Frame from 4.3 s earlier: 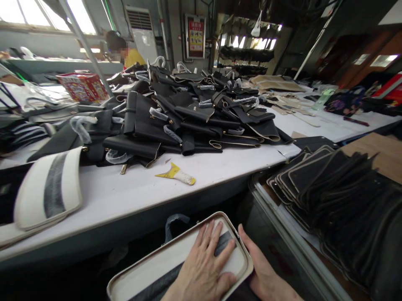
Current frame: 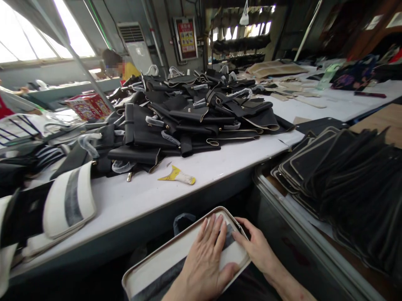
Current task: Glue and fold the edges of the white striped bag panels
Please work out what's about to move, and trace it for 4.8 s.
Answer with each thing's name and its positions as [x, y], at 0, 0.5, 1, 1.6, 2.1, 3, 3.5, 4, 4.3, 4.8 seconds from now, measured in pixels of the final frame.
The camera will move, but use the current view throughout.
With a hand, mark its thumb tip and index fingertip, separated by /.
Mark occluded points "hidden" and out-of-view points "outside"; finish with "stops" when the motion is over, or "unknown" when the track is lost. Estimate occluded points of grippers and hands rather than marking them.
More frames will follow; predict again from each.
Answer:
black bag with white striped panel: [185, 263] [186, 262] [186, 259] [183, 261] [188, 255] [182, 263] [179, 266] [182, 270] [182, 269] [183, 263]
left hand: [231, 266]/[228, 224] [218, 244]/[226, 236] [228, 261]/[238, 239] [232, 257]/[236, 239] [233, 260]/[238, 238] [234, 265]/[234, 239] [231, 262]/[231, 235] [232, 264]/[232, 233] [228, 259]/[228, 235] [228, 257]/[227, 226]
right hand: [232, 231]/[230, 220] [233, 232]/[229, 220] [238, 228]/[232, 223] [238, 227]/[236, 233] [238, 228]/[235, 236] [236, 232]/[231, 236] [236, 242]/[227, 240] [232, 231]/[235, 235] [227, 231]/[236, 226] [228, 233]/[233, 223]

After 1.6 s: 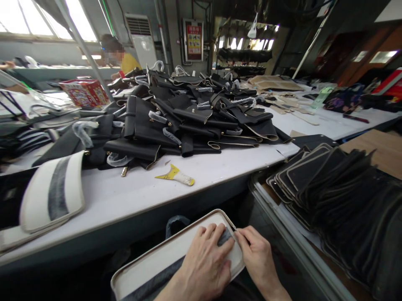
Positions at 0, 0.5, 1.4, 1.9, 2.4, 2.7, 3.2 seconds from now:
black bag with white striped panel: [180, 264] [185, 258] [178, 266] [174, 270] [178, 274] [177, 273] [178, 267]
left hand: [231, 263]/[235, 244] [231, 266]/[237, 244] [233, 271]/[233, 244] [230, 268]/[231, 240] [231, 270]/[233, 238] [227, 265]/[228, 240] [227, 262]/[227, 231]
right hand: [238, 232]/[234, 238] [237, 233]/[234, 241] [236, 238]/[230, 241] [234, 247]/[225, 245] [231, 237]/[233, 240] [227, 236]/[234, 231] [226, 238]/[231, 228]

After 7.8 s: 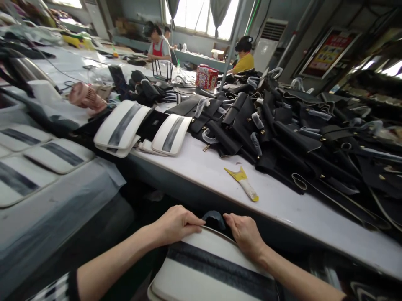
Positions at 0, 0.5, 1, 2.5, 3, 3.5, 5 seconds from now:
black bag with white striped panel: [214, 268] [205, 265] [201, 268] [192, 253] [187, 253] [183, 255] [222, 253]
left hand: [201, 230]/[208, 226] [197, 229]/[206, 226] [196, 232]/[203, 230] [190, 215]/[189, 216] [192, 218]/[191, 222] [188, 209]/[184, 215] [195, 221]/[189, 228]
right hand: [226, 215]/[231, 230] [221, 217]/[228, 230] [209, 216]/[215, 230] [189, 214]/[189, 229] [184, 216]/[177, 223] [184, 220]/[182, 226] [252, 242]/[242, 235]

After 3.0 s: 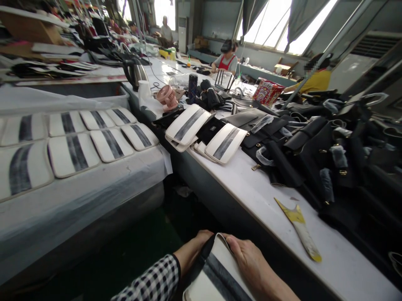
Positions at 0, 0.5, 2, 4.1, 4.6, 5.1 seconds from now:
black bag with white striped panel: [219, 276] [218, 278] outside outside outside outside
left hand: [226, 237]/[222, 240] [229, 228]/[222, 231] [240, 248]/[230, 251] outside outside outside
right hand: [230, 236]/[217, 239] [230, 241]/[221, 244] outside/[292, 298] outside unknown

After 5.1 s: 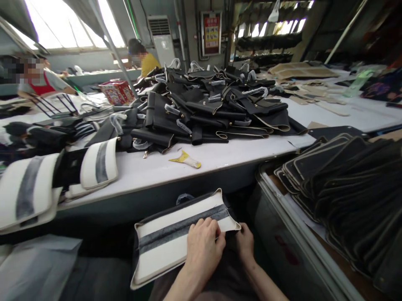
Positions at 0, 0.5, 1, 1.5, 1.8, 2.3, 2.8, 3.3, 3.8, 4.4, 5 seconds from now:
left hand: [219, 231]/[218, 237] [218, 232]/[218, 238] [194, 258]/[197, 262] [192, 269]/[200, 256] [189, 256]/[196, 256] [195, 245]/[197, 252] [197, 246]/[197, 252] [186, 264]/[184, 244] [176, 260]/[176, 266] [154, 272]/[154, 276] [141, 279]/[138, 282]
right hand: [236, 223]/[236, 223] [234, 258]/[224, 240] [224, 258]/[219, 239] [222, 257]/[218, 239] [222, 256]/[219, 238] [223, 256]/[219, 239] [214, 262]/[207, 245] [209, 263]/[204, 244] [201, 269]/[194, 253] [185, 278]/[180, 264] [166, 288]/[167, 272]

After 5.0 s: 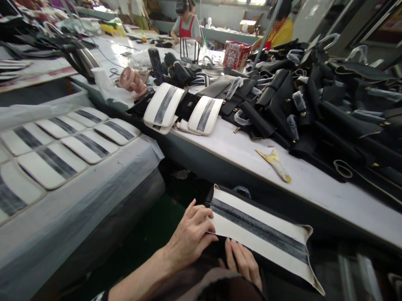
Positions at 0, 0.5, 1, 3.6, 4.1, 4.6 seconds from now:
black bag with white striped panel: [258, 232] [259, 231] [253, 225] [276, 243] hidden hidden
left hand: [215, 234]/[214, 234] [210, 233]/[210, 231] [211, 227]/[213, 220] [327, 298]/[327, 298] unknown
right hand: [223, 257]/[226, 245] [216, 251]/[218, 239] [226, 255]/[220, 237] unknown

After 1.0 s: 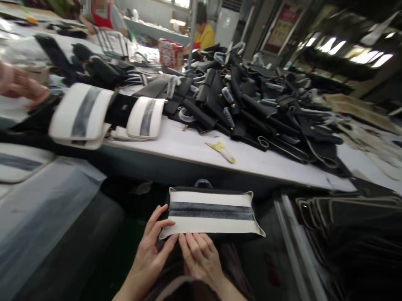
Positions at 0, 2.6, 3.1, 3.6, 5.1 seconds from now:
black bag with white striped panel: [211, 212] [233, 218] hidden hidden [230, 213]
yellow scraper with taped handle: [221, 151] [221, 151] [221, 151] [222, 150] [265, 256]
left hand: [173, 234]/[175, 226] [266, 241]/[271, 239] unknown

